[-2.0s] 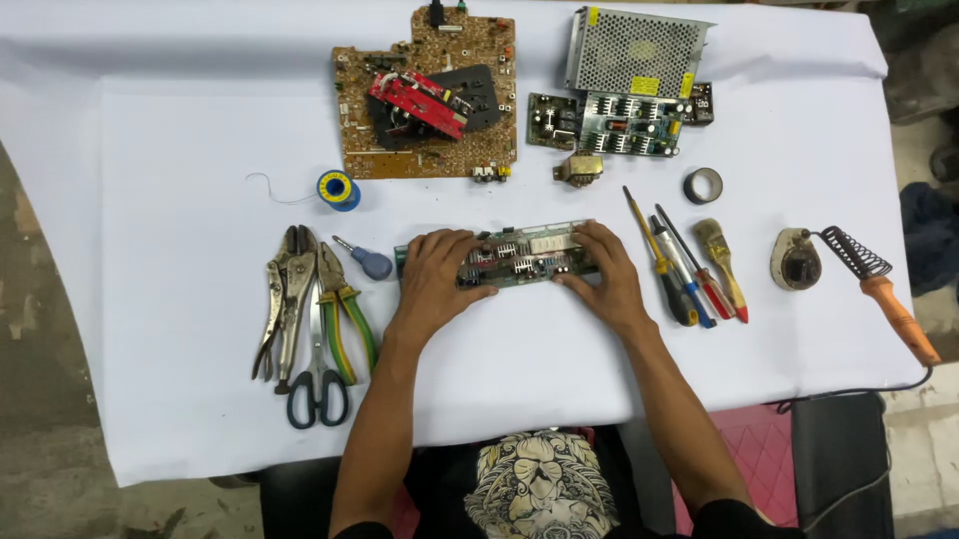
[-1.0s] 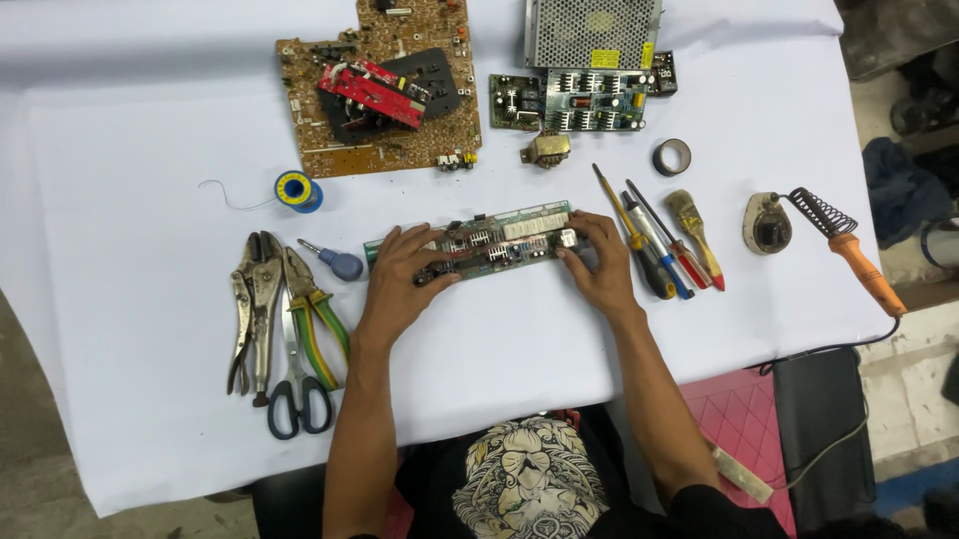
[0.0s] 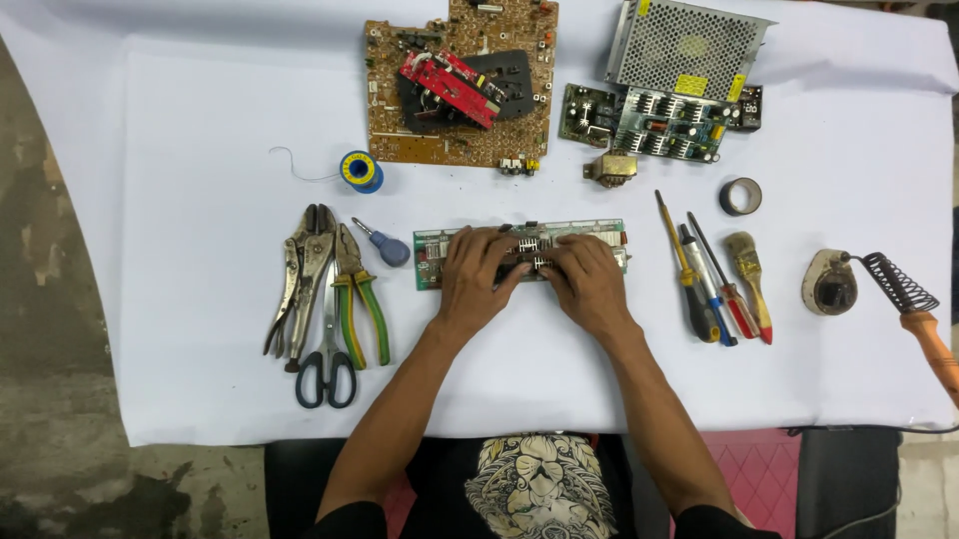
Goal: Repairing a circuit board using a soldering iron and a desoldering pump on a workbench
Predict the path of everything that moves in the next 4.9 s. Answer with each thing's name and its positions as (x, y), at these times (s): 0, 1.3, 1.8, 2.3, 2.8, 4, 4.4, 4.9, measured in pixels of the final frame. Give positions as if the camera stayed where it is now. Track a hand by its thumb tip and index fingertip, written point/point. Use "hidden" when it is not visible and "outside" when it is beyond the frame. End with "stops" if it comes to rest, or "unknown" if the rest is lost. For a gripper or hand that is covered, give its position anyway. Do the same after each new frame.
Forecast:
left hand: (529, 265)/(516, 242) (510, 272)/(498, 260) (487, 275)/(490, 252) (490, 263)/(498, 253) (490, 259)/(495, 250) (466, 259)/(468, 245) stops
right hand: (544, 267)/(543, 253) (562, 260)/(569, 254) (579, 266)/(586, 261) (580, 256)/(586, 251) (505, 261)/(505, 255) (489, 261)/(497, 257) (489, 262)/(497, 258) (484, 259)/(482, 253)

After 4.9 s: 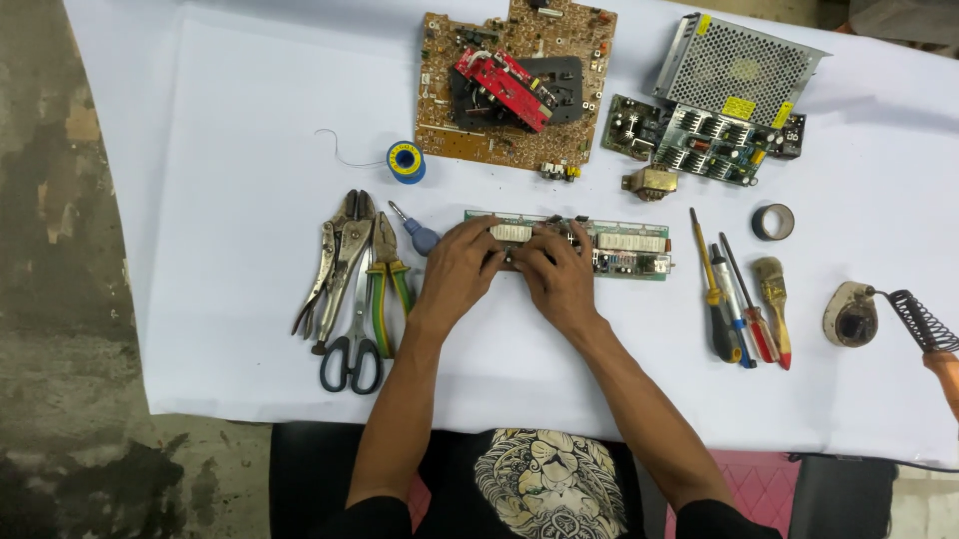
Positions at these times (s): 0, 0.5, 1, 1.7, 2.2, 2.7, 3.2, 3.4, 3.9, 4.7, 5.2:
left hand: (502, 253)/(499, 247) (519, 261)/(518, 248) (533, 263)/(531, 251) (570, 216)/(576, 209) (549, 244)/(549, 219) (529, 267)/(534, 244) (527, 267)/(532, 244) (515, 265)/(513, 257) (513, 267)/(513, 261) (500, 265)/(503, 259) (500, 262)/(504, 240)
right hand: (518, 261)/(517, 255) (536, 266)/(537, 246) (545, 262)/(544, 252) (577, 218)/(577, 215) (578, 232)/(581, 209) (557, 229)/(547, 213) (572, 219)/(566, 218) (542, 249)/(544, 232) (528, 267)/(537, 258) (529, 264)/(531, 259) (517, 262)/(521, 256)

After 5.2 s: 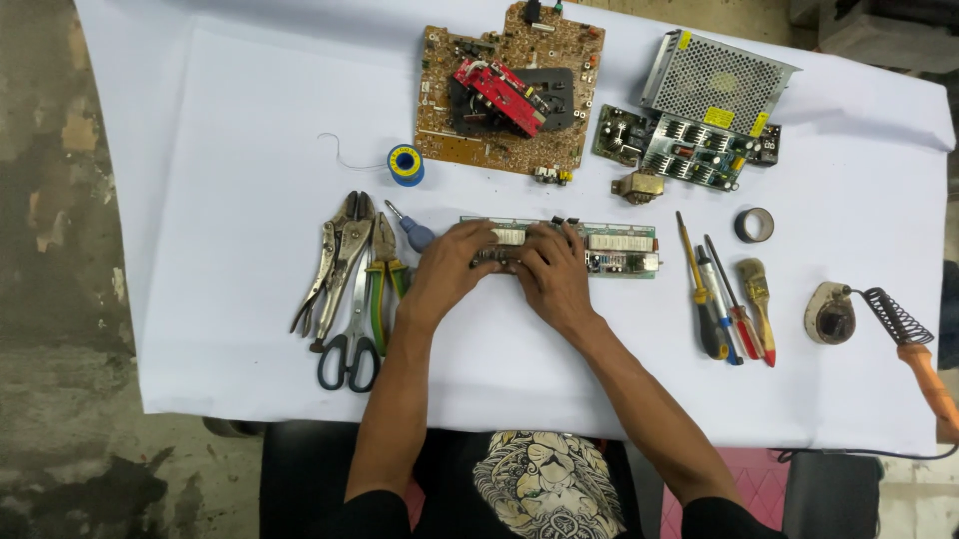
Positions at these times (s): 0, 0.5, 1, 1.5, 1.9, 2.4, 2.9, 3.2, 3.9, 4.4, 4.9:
blue and silver desoldering pump: (718, 305) (718, 305) (722, 295) (745, 295) (707, 297) (694, 266) (683, 269) (667, 276) (674, 296) stops
stubby blue screwdriver: (417, 234) (417, 234) (417, 234) (417, 234) (417, 234) (417, 234) (417, 234) (417, 234) (422, 232) (447, 209) (448, 209)
left hand: (495, 263)/(499, 242) (491, 264)/(491, 249) (498, 261)/(496, 247) (502, 262)/(497, 245) (529, 282)/(522, 230) (530, 278)/(524, 230) (421, 288)/(398, 269) (407, 266)/(385, 251) (415, 244)/(436, 224) (458, 220)/(451, 182) (461, 217)/(449, 184)
right hand: (511, 263)/(515, 257) (503, 264)/(503, 263) (737, 308)/(744, 299) (749, 319)/(763, 303) (702, 302)/(723, 300) (705, 261)/(699, 254) (656, 260)/(661, 255) (634, 261)/(643, 262) (644, 276)/(648, 272) (649, 280)/(658, 270) (647, 280)/(659, 275)

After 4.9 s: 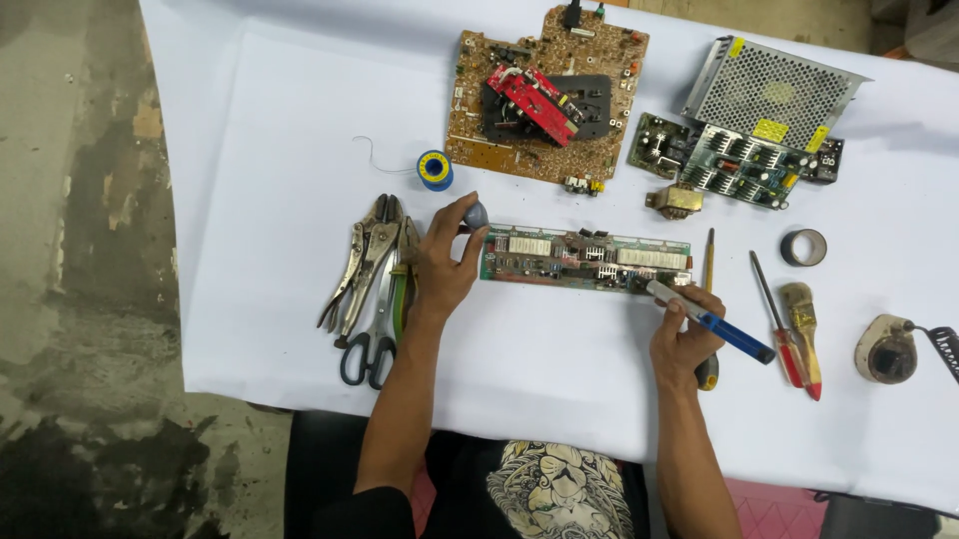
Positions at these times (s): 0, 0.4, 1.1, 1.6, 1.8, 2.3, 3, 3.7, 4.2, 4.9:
blue and silver desoldering pump: (710, 320) (711, 316) (697, 313) (703, 317) (700, 316) (697, 318) (700, 317) (701, 313) (703, 300) (698, 303)
stubby blue screwdriver: (474, 217) (479, 215) (484, 222) (487, 222) (481, 220) (481, 216) (481, 210) (475, 207) (512, 217) (495, 205)
left hand: (485, 227)/(475, 194) (490, 224)/(479, 195) (492, 229)/(485, 203) (501, 233)/(485, 200) (494, 228)/(482, 197) (491, 223)/(481, 192) (487, 218)/(483, 189) (491, 213)/(482, 189) (531, 219)/(516, 198) (496, 216)/(499, 175)
right hand: (678, 301)/(691, 296) (672, 288)/(696, 289) (664, 288)/(678, 288) (667, 296)/(682, 296) (666, 296)/(679, 293) (663, 295)/(680, 295) (660, 292)/(683, 286) (660, 292)/(696, 284) (662, 282)/(687, 279) (667, 282)/(683, 278)

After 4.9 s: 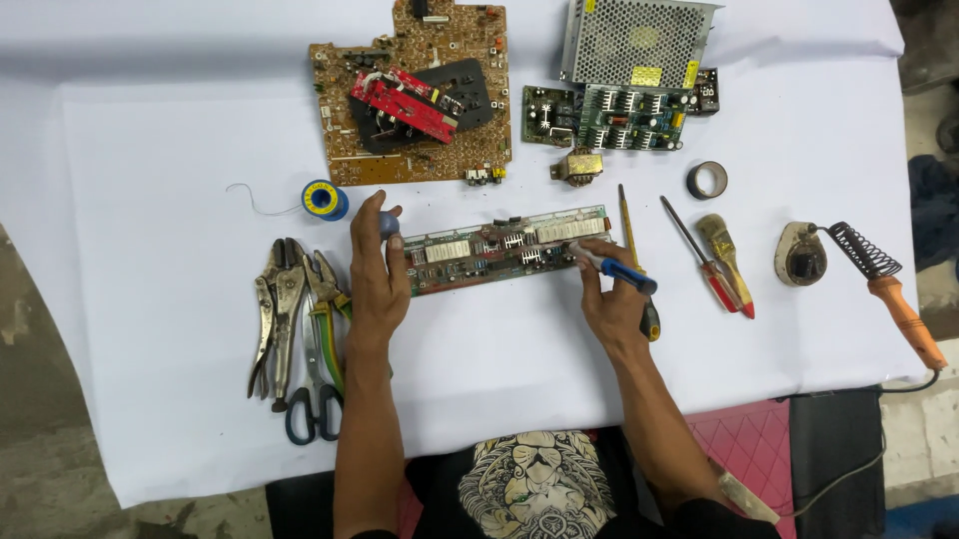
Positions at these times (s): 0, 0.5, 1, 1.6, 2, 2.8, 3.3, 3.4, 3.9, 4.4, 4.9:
blue and silver desoldering pump: (611, 268) (611, 273) (617, 269) (615, 256) (635, 267) (618, 279) (622, 282) (619, 283) (621, 284) (620, 284) (626, 279)
stubby blue screwdriver: (388, 225) (385, 236) (375, 239) (396, 249) (406, 246) (382, 243) (381, 244) (384, 244) (380, 244) (385, 246) (391, 247)
left hand: (389, 238)/(377, 196) (395, 237)/(381, 206) (399, 238)/(365, 226) (420, 252)/(384, 230) (420, 254)/(399, 225) (394, 248)/(379, 217) (395, 250)/(375, 218) (395, 251)/(376, 218) (394, 250)/(375, 217) (397, 252)/(379, 219) (407, 252)/(387, 222)

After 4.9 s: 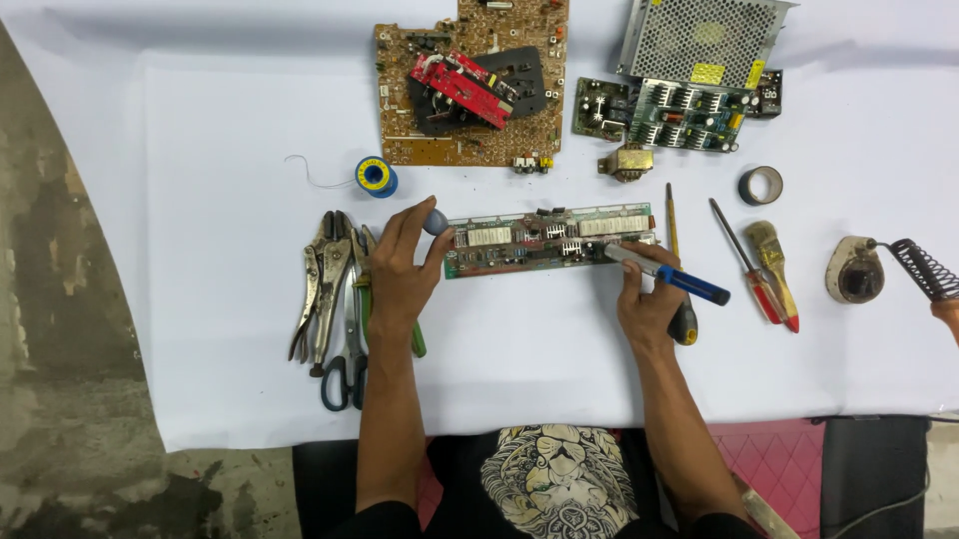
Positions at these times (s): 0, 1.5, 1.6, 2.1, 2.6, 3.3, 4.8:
long green circuit board: (548, 240) (548, 240) (548, 240) (548, 240) (548, 240) (548, 240) (537, 213)
blue and silver desoldering pump: (667, 274) (662, 274) (660, 276) (661, 274) (670, 270) (673, 262) (571, 269)
stubby blue screwdriver: (435, 223) (500, 235) (508, 232) (521, 254) (521, 256) (520, 243) (497, 230)
left hand: (450, 229)/(433, 198) (510, 243)/(508, 213) (521, 242)/(514, 208) (538, 258)/(530, 231) (536, 253)/(534, 236) (526, 252)/(521, 220) (511, 231)/(496, 211)
right hand: (623, 260)/(638, 246) (625, 257)/(635, 242) (626, 257)/(635, 244) (626, 257)/(632, 242) (628, 253)/(640, 239) (637, 251)/(644, 240) (567, 234)/(563, 208)

